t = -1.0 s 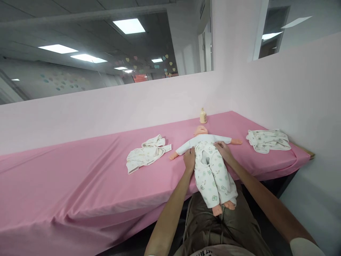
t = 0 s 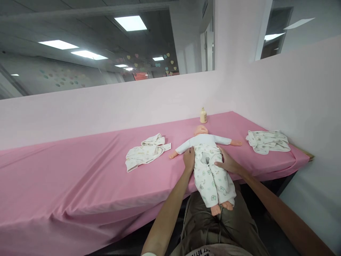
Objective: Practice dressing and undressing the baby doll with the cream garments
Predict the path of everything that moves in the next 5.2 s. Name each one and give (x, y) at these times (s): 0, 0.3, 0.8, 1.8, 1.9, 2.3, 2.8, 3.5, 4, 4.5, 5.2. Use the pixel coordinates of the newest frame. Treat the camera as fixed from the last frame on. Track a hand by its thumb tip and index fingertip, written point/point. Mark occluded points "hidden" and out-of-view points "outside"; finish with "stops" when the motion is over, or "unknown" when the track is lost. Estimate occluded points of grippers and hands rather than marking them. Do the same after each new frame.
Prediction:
cream baby pants with green print: (212, 174) (213, 174) (214, 175) (214, 175) (214, 175) (213, 176) (214, 177) (215, 179) (214, 179) (217, 182) (214, 188)
left hand: (193, 148)/(194, 155) (195, 147)/(193, 154) (195, 147)/(192, 155) (194, 146)/(192, 154) (194, 146)/(192, 154) (195, 146)/(193, 154) (196, 153)/(195, 156) (196, 152)/(195, 159) (202, 161)/(196, 153) (202, 160)/(197, 155) (199, 172)/(196, 178)
right hand: (215, 163)/(216, 146) (214, 163)/(217, 143) (214, 163)/(217, 143) (214, 161)/(217, 143) (214, 161)/(217, 144) (215, 158)/(217, 145) (216, 173)/(217, 149) (222, 164)/(221, 153) unknown

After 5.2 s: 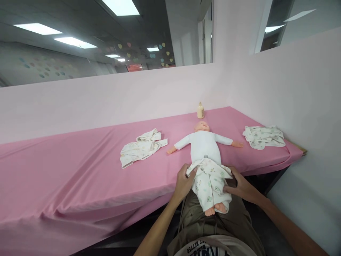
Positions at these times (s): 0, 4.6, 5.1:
cream baby pants with green print: (210, 183) (217, 140) (217, 127)
left hand: (196, 168)/(192, 174) (190, 129)/(191, 135) (183, 111)/(180, 118)
right hand: (225, 187)/(222, 168) (244, 127)/(232, 134) (248, 126)/(256, 130)

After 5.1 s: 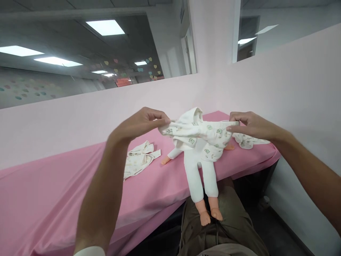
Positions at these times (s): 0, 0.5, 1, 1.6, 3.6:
cream baby pants with green print: (201, 134) (202, 151) (208, 130) (224, 145) (223, 120)
left hand: (167, 123)/(166, 130) (177, 120)/(172, 128) (181, 91)/(178, 90) (208, 140)/(184, 108) (168, 153)/(170, 154)
right hand: (229, 129)/(237, 132) (224, 120)/(227, 125) (218, 91)/(225, 101) (213, 108)/(214, 104) (229, 120)/(228, 120)

